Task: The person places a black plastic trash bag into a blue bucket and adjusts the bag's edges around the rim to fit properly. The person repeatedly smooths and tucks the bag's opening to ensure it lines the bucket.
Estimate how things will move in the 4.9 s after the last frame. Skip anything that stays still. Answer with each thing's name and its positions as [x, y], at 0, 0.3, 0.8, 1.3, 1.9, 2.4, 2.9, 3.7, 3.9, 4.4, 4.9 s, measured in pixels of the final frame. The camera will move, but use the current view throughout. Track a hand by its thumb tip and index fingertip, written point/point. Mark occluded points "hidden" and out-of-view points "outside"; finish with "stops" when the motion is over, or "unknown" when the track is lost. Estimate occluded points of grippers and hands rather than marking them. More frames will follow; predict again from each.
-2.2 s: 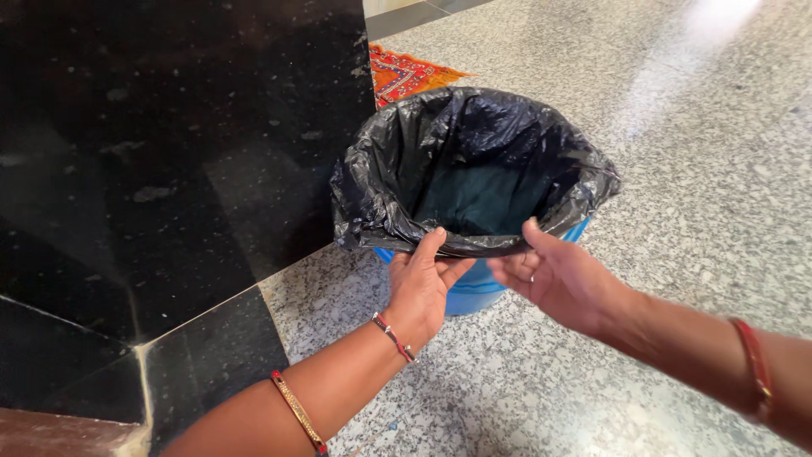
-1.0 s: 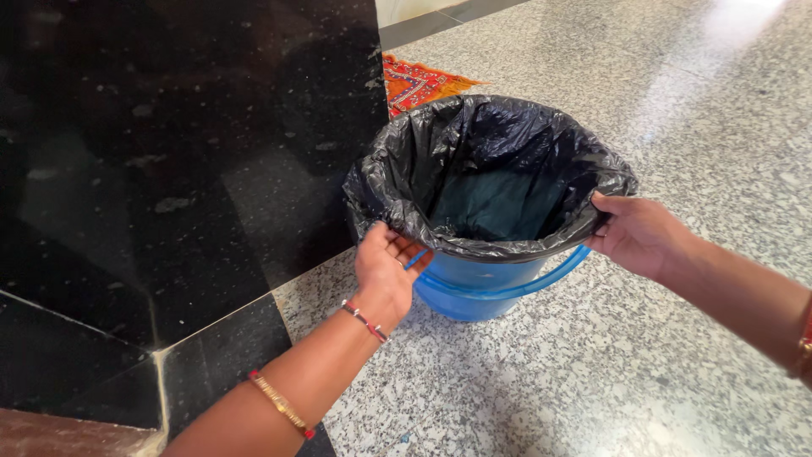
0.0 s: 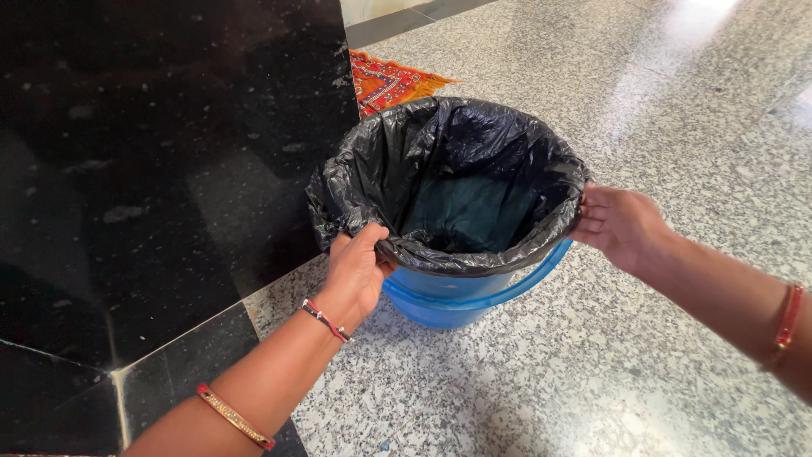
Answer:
black plastic trash bag: [452, 187] [450, 186] [460, 181] [458, 179] [466, 182] [467, 177] [462, 182] [460, 178] [463, 176] [466, 171] [451, 174]
blue bucket: [447, 291] [447, 291] [450, 284] [466, 279] [464, 281] [463, 283] [480, 282] [454, 286] [460, 285] [469, 283] [471, 285]
left hand: [383, 227]/[381, 228] [385, 230]/[383, 235] [368, 219]/[363, 231] [426, 232]/[417, 238] [462, 304]/[455, 268] [434, 315]/[426, 267] [464, 326]/[466, 267] [408, 256]/[408, 246] [429, 263]/[433, 248] [460, 246]/[455, 226] [460, 249]/[470, 243]
right hand: [584, 191]/[572, 198] [562, 191]/[556, 190] [571, 181]/[560, 189] [606, 174]/[573, 198] [510, 224]/[497, 239] [527, 214]/[516, 218] [559, 206]/[520, 233] [513, 244]/[511, 244] [526, 234]/[518, 236] [526, 212]/[518, 215] [548, 226]/[555, 227]

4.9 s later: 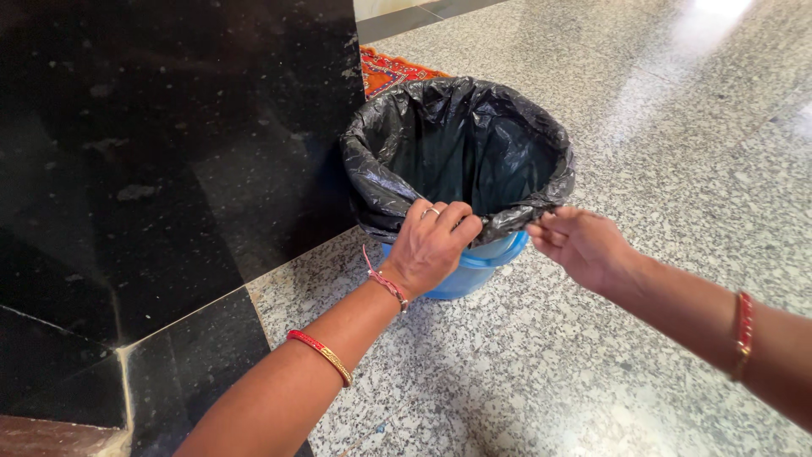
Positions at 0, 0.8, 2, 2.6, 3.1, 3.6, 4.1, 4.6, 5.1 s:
black plastic trash bag: [458, 159] [458, 159] [467, 165] [469, 166] [478, 170] [474, 168] [470, 178] [467, 177] [465, 170]
blue bucket: [472, 268] [475, 268] [476, 271] [472, 271] [468, 277] [459, 271] [451, 282] [452, 289] [483, 284]
left hand: [464, 231]/[473, 224] [463, 225]/[463, 230] [446, 242]/[450, 237] [438, 240]/[441, 234] [427, 243]/[431, 232] [401, 228]/[403, 217] [345, 210]/[346, 137] [491, 221]/[489, 169] [483, 249]/[483, 247]
right hand: [549, 216]/[556, 217] [531, 201]/[524, 199] [566, 177]/[561, 185] [563, 153]/[560, 163] [560, 136]/[564, 150] [558, 146]/[558, 156] [563, 205]/[546, 238] [603, 190]/[597, 198] [573, 192]/[577, 178]

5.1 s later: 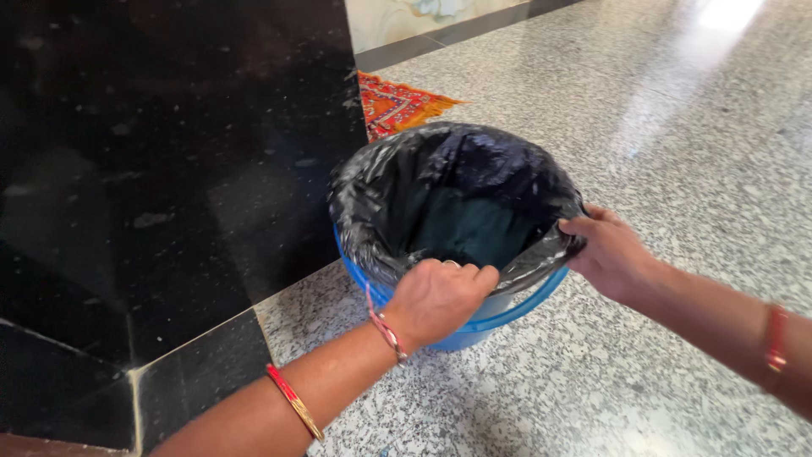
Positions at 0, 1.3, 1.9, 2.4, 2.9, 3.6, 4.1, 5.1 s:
black plastic trash bag: [457, 206] [454, 202] [445, 197] [444, 197] [443, 195] [444, 193] [460, 191] [461, 206]
blue bucket: [480, 320] [390, 290] [386, 290] [384, 289] [379, 288] [378, 285] [388, 283] [409, 305]
left hand: [476, 288]/[476, 286] [501, 295]/[510, 239] [489, 279]/[538, 258] [483, 277]/[533, 259] [485, 274]/[532, 256] [487, 273]/[538, 260] [483, 272]/[538, 261] [529, 270]/[555, 208]
right hand: [568, 222]/[572, 207] [581, 239]/[581, 236] [543, 257]/[536, 255] [560, 258]/[557, 253] [546, 256]/[545, 250] [544, 203]/[521, 209] [555, 196]/[546, 198] [561, 248]/[547, 258]

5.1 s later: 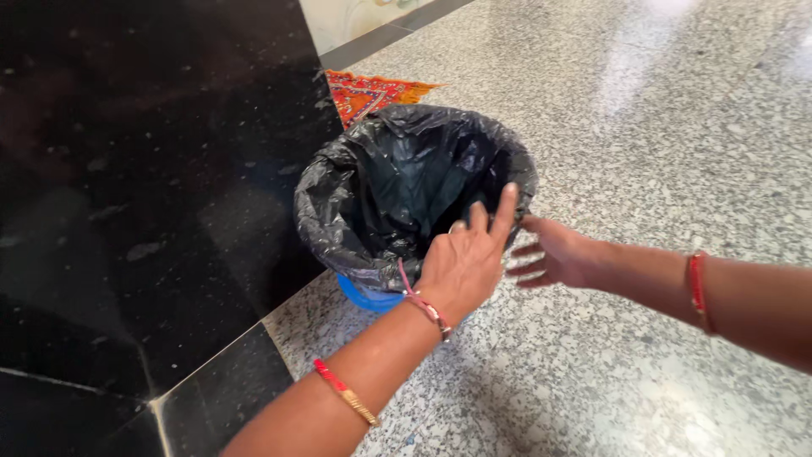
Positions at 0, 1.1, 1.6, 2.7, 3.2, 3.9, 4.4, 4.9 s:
black plastic trash bag: [415, 194] [405, 196] [407, 193] [396, 193] stops
blue bucket: [376, 297] [369, 302] [368, 300] [410, 312] [407, 314] [427, 303] [446, 305] [445, 308]
left hand: [488, 248]/[504, 184] [480, 248]/[497, 201] [477, 249]/[500, 203] [403, 300]/[402, 252] [391, 286]/[405, 255] [389, 298]/[393, 254] [444, 259]/[450, 245] [441, 263]/[444, 259]
right hand: [526, 222]/[515, 234] [514, 185]/[495, 187] [528, 164]/[514, 175] [456, 282]/[422, 247] [448, 272]/[418, 253] [512, 212]/[494, 213] [529, 241]/[530, 209] [512, 181]/[492, 204]

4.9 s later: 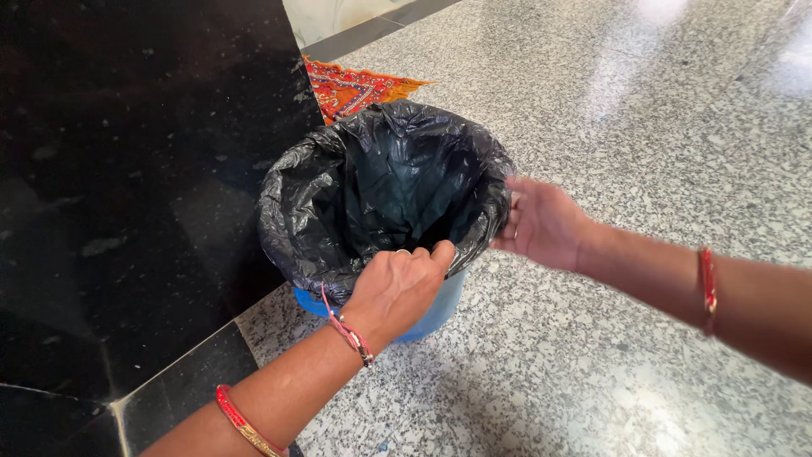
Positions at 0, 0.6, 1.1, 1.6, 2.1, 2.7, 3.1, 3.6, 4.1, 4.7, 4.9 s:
black plastic trash bag: [387, 197] [384, 199] [384, 200] [387, 198] [376, 208] [371, 207] [378, 206] [375, 210] [380, 208] [380, 217] [406, 230]
blue bucket: [431, 312] [437, 315] [439, 315] [442, 307] [442, 317] [405, 320] [381, 321] [352, 324] [345, 325] [360, 338] [367, 353]
left hand: [428, 266]/[431, 262] [436, 269]/[436, 264] [434, 271]/[435, 265] [427, 297]/[415, 269] [438, 269]/[447, 233] [439, 270]/[448, 236] [441, 272]/[452, 237] [450, 254]/[455, 208] [473, 264]/[462, 259] [246, 196]/[187, 171] [267, 226]/[211, 197]
right hand: [503, 183]/[482, 206] [509, 201]/[495, 196] [510, 189]/[511, 191] [479, 207]/[470, 215] [501, 232]/[489, 231] [482, 196]/[484, 211] [492, 183]/[482, 188] [486, 193]/[471, 199] [477, 266]/[454, 216] [447, 308]/[414, 273] [498, 319]/[458, 294]

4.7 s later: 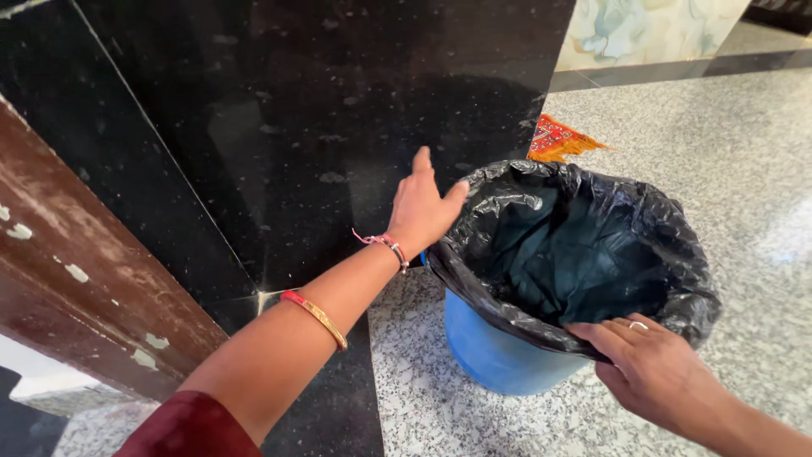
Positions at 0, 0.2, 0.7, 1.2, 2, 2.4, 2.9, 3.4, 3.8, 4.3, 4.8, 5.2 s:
black plastic trash bag: [571, 256] [586, 279] [574, 286] [571, 280] [576, 261] [566, 257] [559, 253] [563, 268] [554, 249] [550, 241] stops
blue bucket: [502, 353] [491, 366] [461, 350] [450, 331] [501, 349] [513, 356] [518, 359] [507, 374] [525, 359] [576, 355] stops
left hand: [465, 190]/[425, 152] [461, 219]/[423, 178] [465, 228]/[472, 219] [463, 225]/[457, 199] [462, 220]/[459, 195] [454, 222]/[445, 194] [448, 219]/[446, 188] [446, 227]/[447, 185] [546, 332]/[571, 262] [556, 356]/[607, 298] [529, 380]/[523, 370] [475, 299]/[481, 296]
right hand: [593, 370]/[573, 321] [644, 411]/[605, 363] [463, 227]/[431, 187] [570, 193]/[587, 147] [630, 268]/[641, 215] [654, 270]/[670, 228] [645, 321]/[631, 283] [647, 359]/[612, 319] [569, 355]/[567, 316] [637, 345]/[621, 345] [660, 306]/[665, 315] [630, 323]/[625, 320]

